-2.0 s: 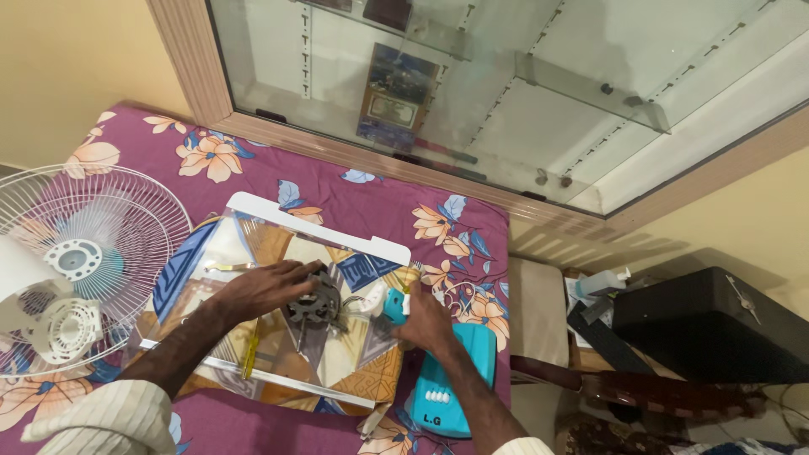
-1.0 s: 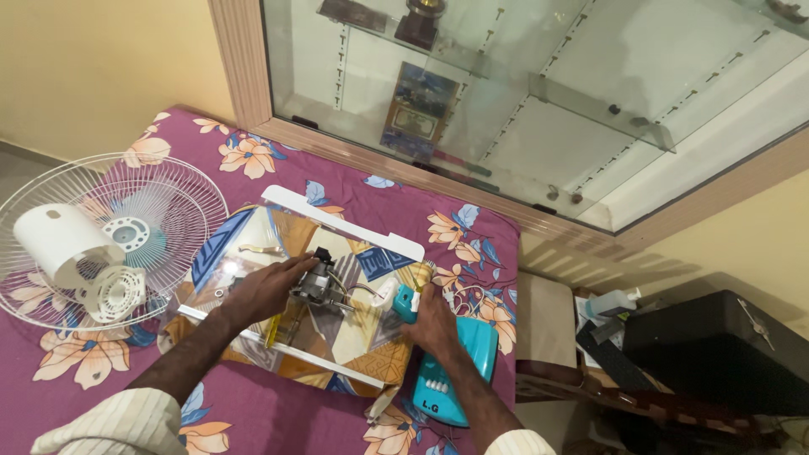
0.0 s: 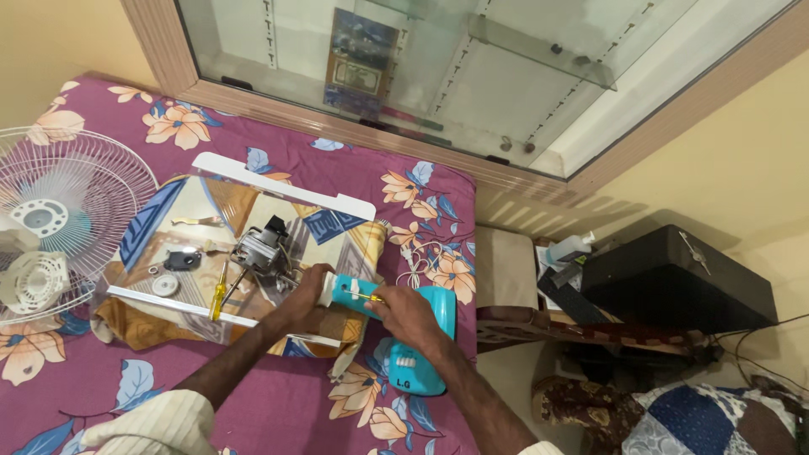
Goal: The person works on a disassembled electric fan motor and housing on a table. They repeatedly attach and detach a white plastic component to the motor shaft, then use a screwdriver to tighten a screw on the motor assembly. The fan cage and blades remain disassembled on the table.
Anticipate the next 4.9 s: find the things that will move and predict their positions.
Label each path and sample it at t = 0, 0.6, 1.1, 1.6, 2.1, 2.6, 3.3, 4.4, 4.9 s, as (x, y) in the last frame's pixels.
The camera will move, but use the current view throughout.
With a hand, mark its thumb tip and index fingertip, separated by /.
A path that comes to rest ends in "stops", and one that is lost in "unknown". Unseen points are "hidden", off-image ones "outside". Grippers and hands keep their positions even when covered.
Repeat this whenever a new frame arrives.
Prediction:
teal fan base with stand: (412, 329) (416, 335) (419, 336) (425, 337) (427, 339) (427, 333) (423, 322) (416, 320) (416, 319)
white plastic neck joint: (326, 289) (335, 291) (340, 294) (345, 296) (344, 299) (344, 298) (336, 292) stops
left hand: (333, 307)/(339, 259) (346, 307)/(352, 274) (348, 312)/(354, 280) (351, 313)/(357, 281) (354, 314)/(360, 281) (354, 314)/(360, 280) (345, 305)/(348, 275) (343, 306)/(341, 275) (341, 306)/(342, 279)
right hand: (367, 305)/(375, 302) (361, 294)/(366, 295) (364, 294)/(368, 296) (363, 296)/(372, 297) (367, 311)/(368, 301) (371, 310)/(368, 300) (346, 300)/(342, 274) (353, 308)/(330, 274) (334, 308)/(340, 282)

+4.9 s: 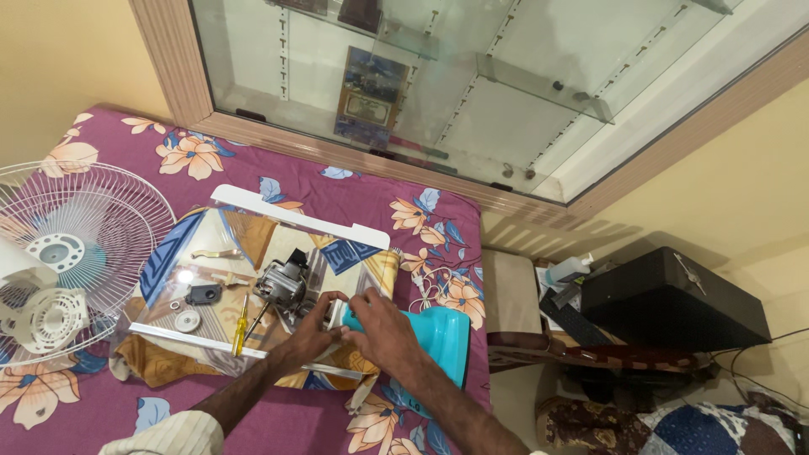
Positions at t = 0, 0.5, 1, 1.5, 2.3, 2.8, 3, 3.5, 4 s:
small yellow screwdriver: hidden hidden hidden hidden (377, 299) (374, 303) (368, 318) (348, 305) (396, 268)
right hand: (345, 335)/(351, 308) (355, 319)/(364, 308) (357, 319)/(350, 302) (363, 330)/(344, 309) (383, 305)/(377, 283) (356, 342)/(374, 306) (355, 343)/(365, 304) (357, 318)/(360, 305) (374, 293)/(383, 284)

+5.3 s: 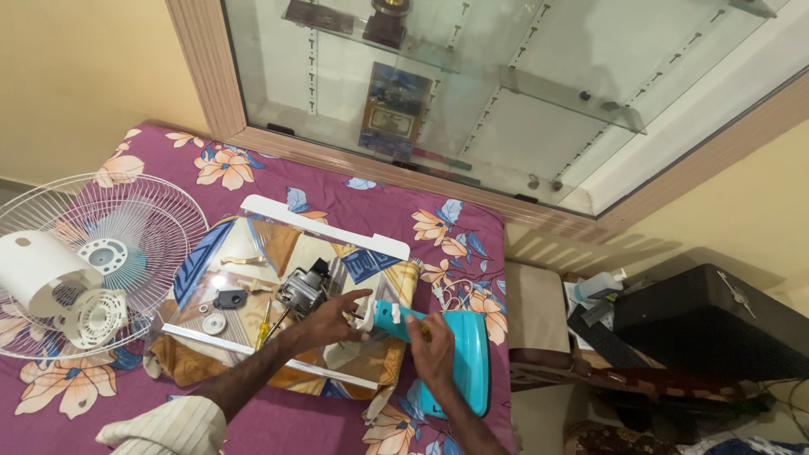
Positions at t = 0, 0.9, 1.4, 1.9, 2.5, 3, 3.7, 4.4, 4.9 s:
teal fan base with stand: (446, 350) (448, 354) (450, 348) (450, 344) (448, 342) (446, 333) stops
white plastic neck joint: (364, 312) (362, 316) (356, 316) (354, 319) (353, 317) (358, 313) (350, 315) stops
left hand: (366, 339)/(370, 290) (359, 341)/(373, 299) (348, 341)/(373, 307) (350, 342)/(366, 305) (347, 340)/(367, 303) (358, 338)/(378, 301) (350, 339)/(368, 304) stops
right hand: (410, 319)/(420, 336) (393, 348)/(398, 312) (392, 353)/(393, 318) (394, 348)/(392, 319) (391, 351)/(390, 320) (398, 321)/(389, 309) (392, 316)/(389, 311) (375, 339)/(381, 294) (385, 326)/(389, 320)

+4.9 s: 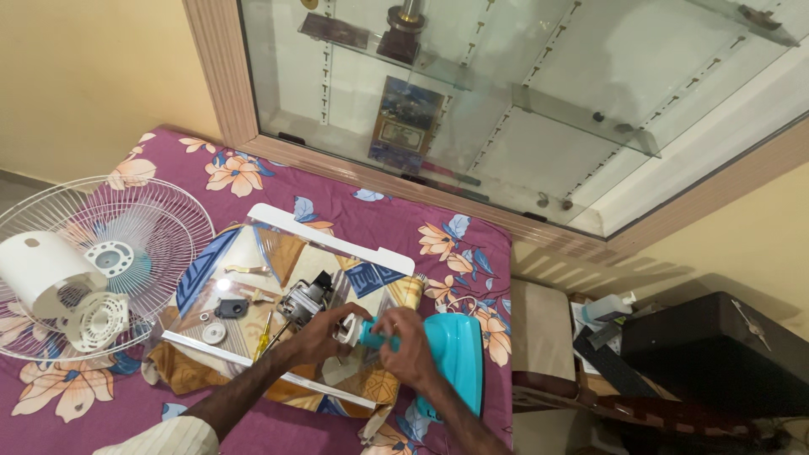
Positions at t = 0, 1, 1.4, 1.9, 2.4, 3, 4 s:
white plastic neck joint: (350, 330) (349, 328) (349, 324) (354, 320) (352, 320) (355, 332) (359, 316)
left hand: (352, 352)/(369, 318) (349, 352)/(368, 317) (347, 347)/(356, 311) (348, 346)/(361, 307) (355, 327)/(350, 298) (361, 311)/(346, 322) (363, 320)/(353, 296)
right hand: (387, 343)/(392, 337) (380, 332)/(385, 322) (391, 357)/(400, 320) (403, 353)/(413, 307) (401, 351)/(415, 305) (403, 354)/(414, 317) (401, 351)/(413, 316)

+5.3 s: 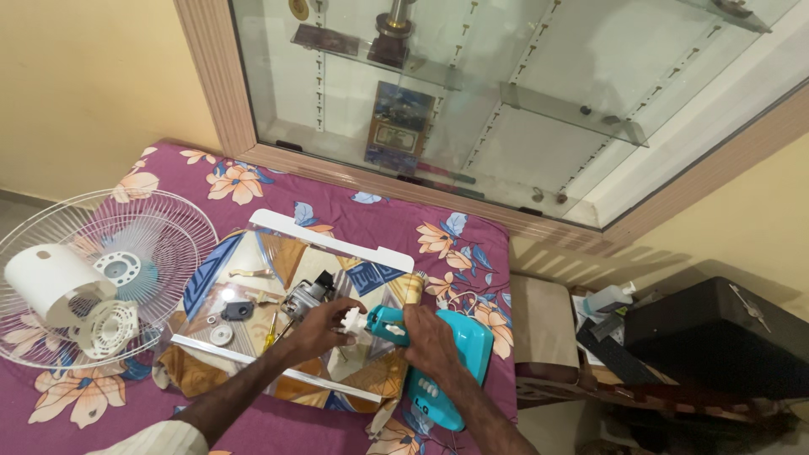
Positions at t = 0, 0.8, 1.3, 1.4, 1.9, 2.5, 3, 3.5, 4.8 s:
white plastic neck joint: (354, 321) (345, 313) (349, 305) (351, 305) (355, 305) (356, 303) (351, 316) (350, 312) (341, 290)
left hand: (355, 340)/(365, 312) (355, 327)/(350, 303) (358, 314)/(345, 291) (359, 313)/(346, 290) (364, 322)/(352, 299) (360, 321)/(354, 288) (351, 329)/(354, 304) (354, 324)/(356, 300) (354, 299)/(342, 287)
right hand: (403, 343)/(406, 316) (402, 341)/(407, 317) (400, 340)/(405, 316) (400, 338)/(405, 314) (400, 337)/(408, 315) (397, 334)/(405, 310) (406, 335)/(420, 306) (405, 334)/(422, 303) (400, 339)/(411, 308)

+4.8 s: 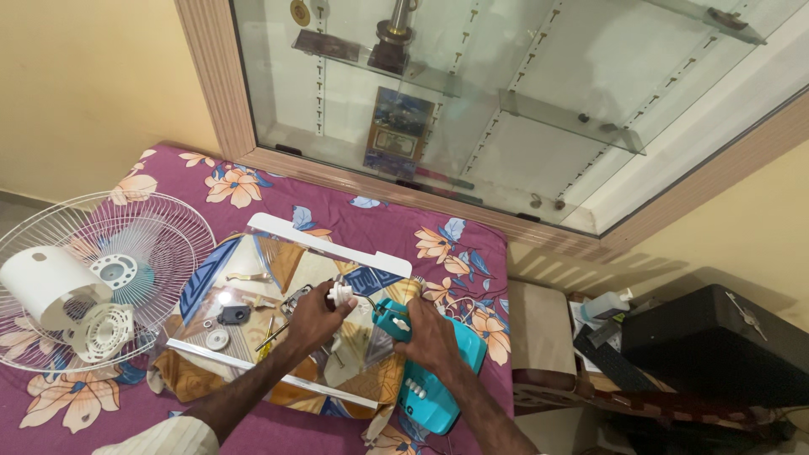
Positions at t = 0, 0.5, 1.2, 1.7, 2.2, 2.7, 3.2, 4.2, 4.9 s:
white plastic neck joint: (340, 294) (343, 293) (354, 301) (342, 300) (343, 298) (347, 306) (366, 322) (351, 319) (351, 327)
left hand: (352, 303)/(340, 291) (357, 301)/(340, 290) (365, 308)/(346, 298) (355, 311)/(340, 298) (355, 310)/(341, 291) (345, 321)/(338, 299) (366, 338)/(363, 306) (352, 330)/(330, 325) (354, 310)/(341, 327)
right hand: (398, 344)/(409, 313) (403, 340)/(417, 311) (395, 343)/(406, 316) (385, 343)/(392, 314) (381, 341)/(390, 314) (385, 342)/(390, 312) (405, 351)/(405, 308) (395, 349)/(401, 315) (388, 350)/(394, 317)

